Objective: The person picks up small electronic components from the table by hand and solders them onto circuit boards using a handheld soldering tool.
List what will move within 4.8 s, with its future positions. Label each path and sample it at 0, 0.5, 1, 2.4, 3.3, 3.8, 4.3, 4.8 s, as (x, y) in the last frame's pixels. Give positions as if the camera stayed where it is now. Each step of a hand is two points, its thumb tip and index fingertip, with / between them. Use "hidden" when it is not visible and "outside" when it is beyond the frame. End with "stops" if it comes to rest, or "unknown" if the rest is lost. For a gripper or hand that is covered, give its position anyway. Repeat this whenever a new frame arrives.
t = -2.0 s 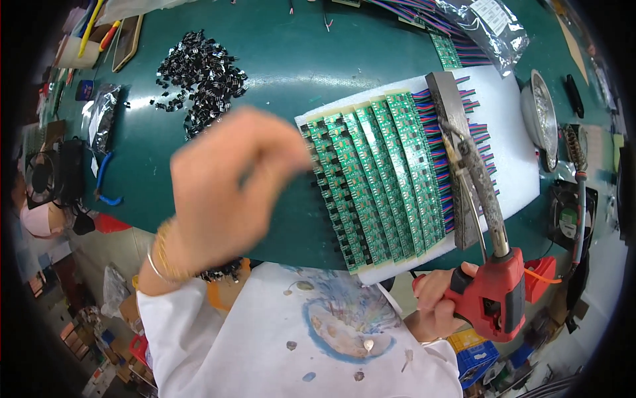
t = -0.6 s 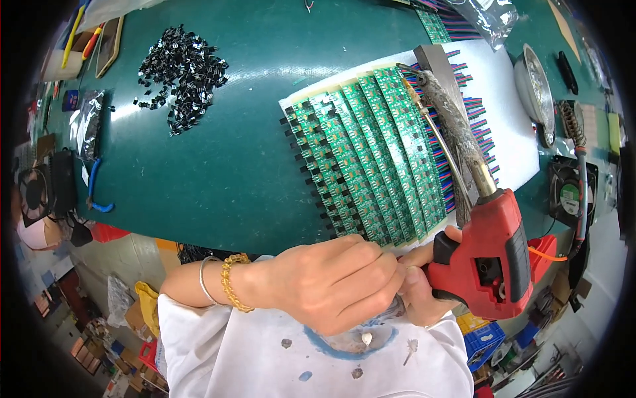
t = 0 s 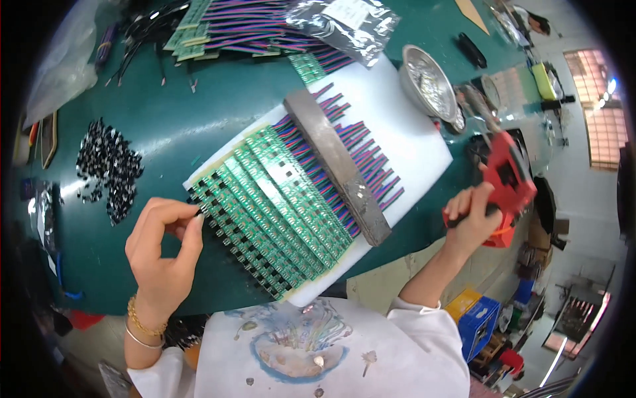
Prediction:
red soldering gun: (503, 159) (444, 248) (403, 257) (417, 263) (415, 259) (418, 266) (406, 253) (419, 241)
small black electronic component: (199, 212) (237, 182) (243, 188) (243, 187) (243, 186) (242, 186) (233, 181) hidden
left hand: (192, 215)/(189, 208) (224, 189)/(226, 180) (229, 196)/(232, 186) (231, 195)/(232, 186) (230, 194)/(232, 186) (231, 193)/(234, 185) (223, 197)/(220, 190) (142, 168)/(138, 162)
right hand: (486, 177)/(479, 165) (449, 301)/(426, 226) (420, 329)/(383, 257) (384, 322)/(374, 307) (377, 320)/(370, 307) (375, 324)/(368, 308) (390, 308)/(371, 272) (419, 306)/(385, 245)

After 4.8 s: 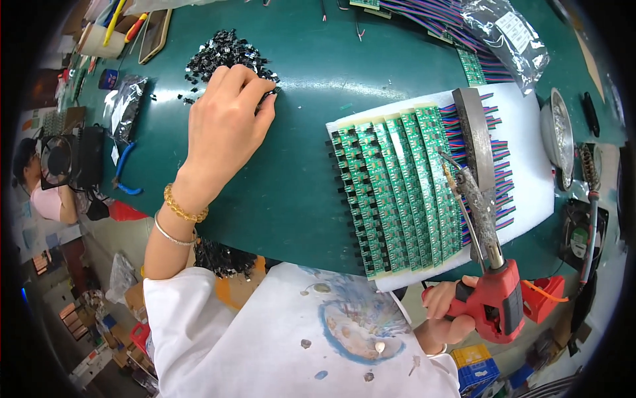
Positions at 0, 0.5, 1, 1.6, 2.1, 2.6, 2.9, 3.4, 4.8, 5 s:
red soldering gun: (499, 279) (500, 274) (511, 263) (515, 271) (514, 269) (518, 279) (516, 281) (507, 281) (498, 255) (500, 291)
small black electronic component: hidden hidden hidden hidden hidden hidden hidden (281, 108) hidden (387, 162)
left hand: (269, 95)/(268, 89) (272, 100)/(269, 97) (163, 33)/(156, 33) (167, 5)/(164, 5) outside (144, 15)/(137, 15) (275, 124)/(267, 112) (273, 113)/(268, 112) (381, 270)/(397, 262) (369, 170)/(370, 166)
right hand: (471, 338)/(469, 269) (471, 332)/(468, 262) (488, 314)/(485, 261) (485, 322)/(487, 267) (486, 317)/(487, 263) (488, 324)/(489, 269) (484, 330)/(487, 265) (473, 331)/(474, 262) (415, 292)/(450, 257) (415, 320)/(444, 271)

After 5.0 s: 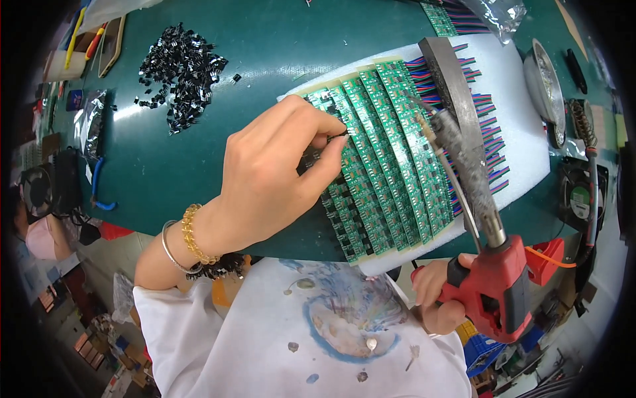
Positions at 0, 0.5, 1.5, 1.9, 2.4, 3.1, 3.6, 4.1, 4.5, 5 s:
red soldering gun: (500, 259) (473, 262) (471, 259) (476, 270) (474, 266) (482, 249) (485, 248) (494, 243) (502, 212) (490, 214)
small black electronic component: (237, 78) (237, 78) (237, 78) (237, 78) (237, 78) (237, 78) (243, 76) (288, 118) (309, 128) (330, 139)
left hand: (329, 144)/(327, 140) (323, 143)/(331, 134) (327, 144)/(331, 137) (328, 142)/(330, 138) (328, 141)/(328, 138) (224, 95)/(221, 85) (239, 83)/(238, 75) (279, 133)/(282, 125) (389, 293)/(412, 282) (353, 264)/(373, 257)
right hand: (410, 301)/(434, 244) (426, 310)/(421, 302) (421, 305)/(420, 297) (416, 311)/(419, 302) (449, 307)/(442, 277) (457, 308)/(447, 239) (455, 306)/(451, 239) (440, 293)/(454, 235) (419, 276)/(454, 219) (421, 271)/(458, 228)

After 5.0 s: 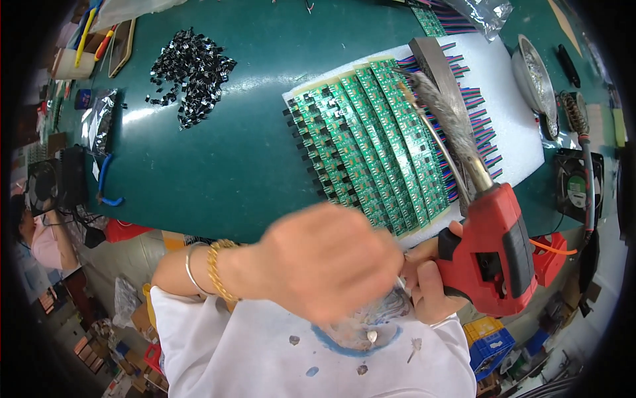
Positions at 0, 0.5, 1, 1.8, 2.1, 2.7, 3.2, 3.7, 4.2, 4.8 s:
red soldering gun: (491, 207) (492, 271) (472, 263) (481, 271) (477, 277) (490, 259) (496, 242) (496, 247) (477, 191) (484, 191)
small black electronic component: (335, 127) (353, 139) (348, 138) (352, 138) (353, 137) hidden hidden hidden hidden hidden
small black electronic component: hidden hidden hidden hidden hidden hidden (230, 77) (262, 107) hidden hidden
left hand: (355, 253)/(376, 242) (335, 145)/(340, 137) (333, 147)/(339, 138) unknown
right hand: (423, 265)/(460, 221) (431, 293)/(437, 271) (421, 307)/(421, 302) (425, 308)/(422, 297) (421, 304)/(420, 297) (441, 289)/(444, 247) (466, 301)/(464, 236) (452, 301)/(455, 241) (391, 267)/(431, 209) (400, 262)/(440, 209)

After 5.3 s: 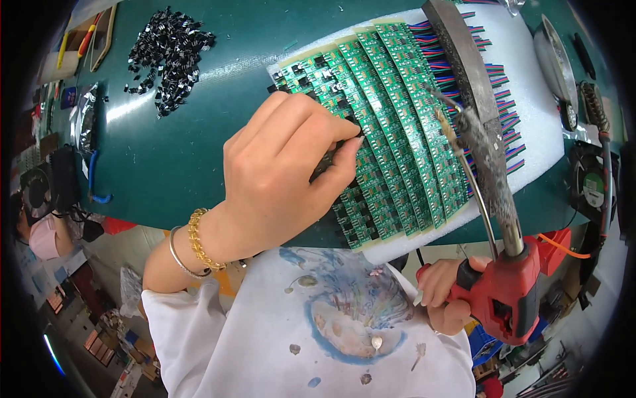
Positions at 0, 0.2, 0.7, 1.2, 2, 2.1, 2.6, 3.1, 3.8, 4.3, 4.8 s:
red soldering gun: (514, 269) (495, 275) (477, 270) (483, 281) (480, 282) (487, 285) (489, 278) (496, 267) (506, 256) (506, 247) (505, 243)
left hand: (334, 136)/(343, 129) (334, 135)/(342, 126) (335, 139)/(347, 128) (335, 139)/(344, 130) (337, 139)/(346, 130) (336, 138)/(346, 129) (334, 139)/(343, 130) (334, 136)/(342, 130) (198, 100)/(192, 92) (212, 48)/(209, 42) (224, 89)/(231, 63)
right hand: (449, 285)/(438, 290) (445, 285)/(434, 297) (429, 305)/(432, 298) (429, 288)/(428, 291) (426, 312)/(427, 305) (429, 312)/(428, 308) (427, 310)/(428, 301) (453, 319)/(460, 252) (473, 310)/(471, 239) (470, 301)/(471, 232) (460, 295)/(465, 229)

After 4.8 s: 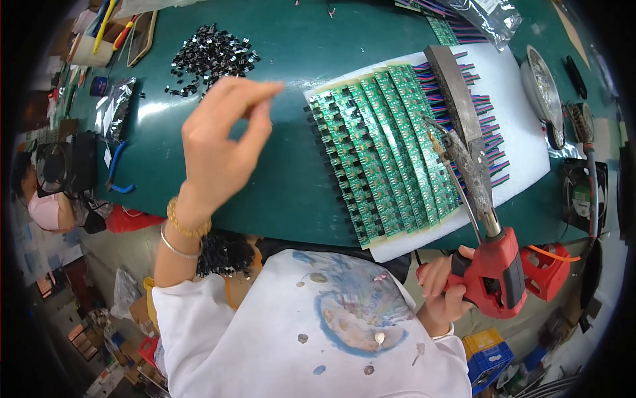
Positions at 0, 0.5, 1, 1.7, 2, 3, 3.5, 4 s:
red soldering gun: (496, 249) (503, 231) (504, 222) (595, 267) (589, 199) (482, 286) (479, 295) (477, 293)
small black electronic component: hidden (411, 259) (388, 219) (356, 168) (361, 167) (379, 163) (378, 164) hidden
left hand: (265, 104)/(275, 84) (390, 253)/(400, 242) (390, 275)/(411, 257) (345, 170)/(351, 164) (349, 169)/(353, 162) (358, 167)/(365, 160) (357, 166)/(363, 161) unknown
right hand: (456, 295)/(460, 239) (431, 270)/(465, 227) (419, 263)/(458, 227) (563, 261)/(576, 231) (567, 219)/(567, 199) (428, 312)/(426, 305) (425, 320)/(424, 315) (429, 321)/(425, 312)

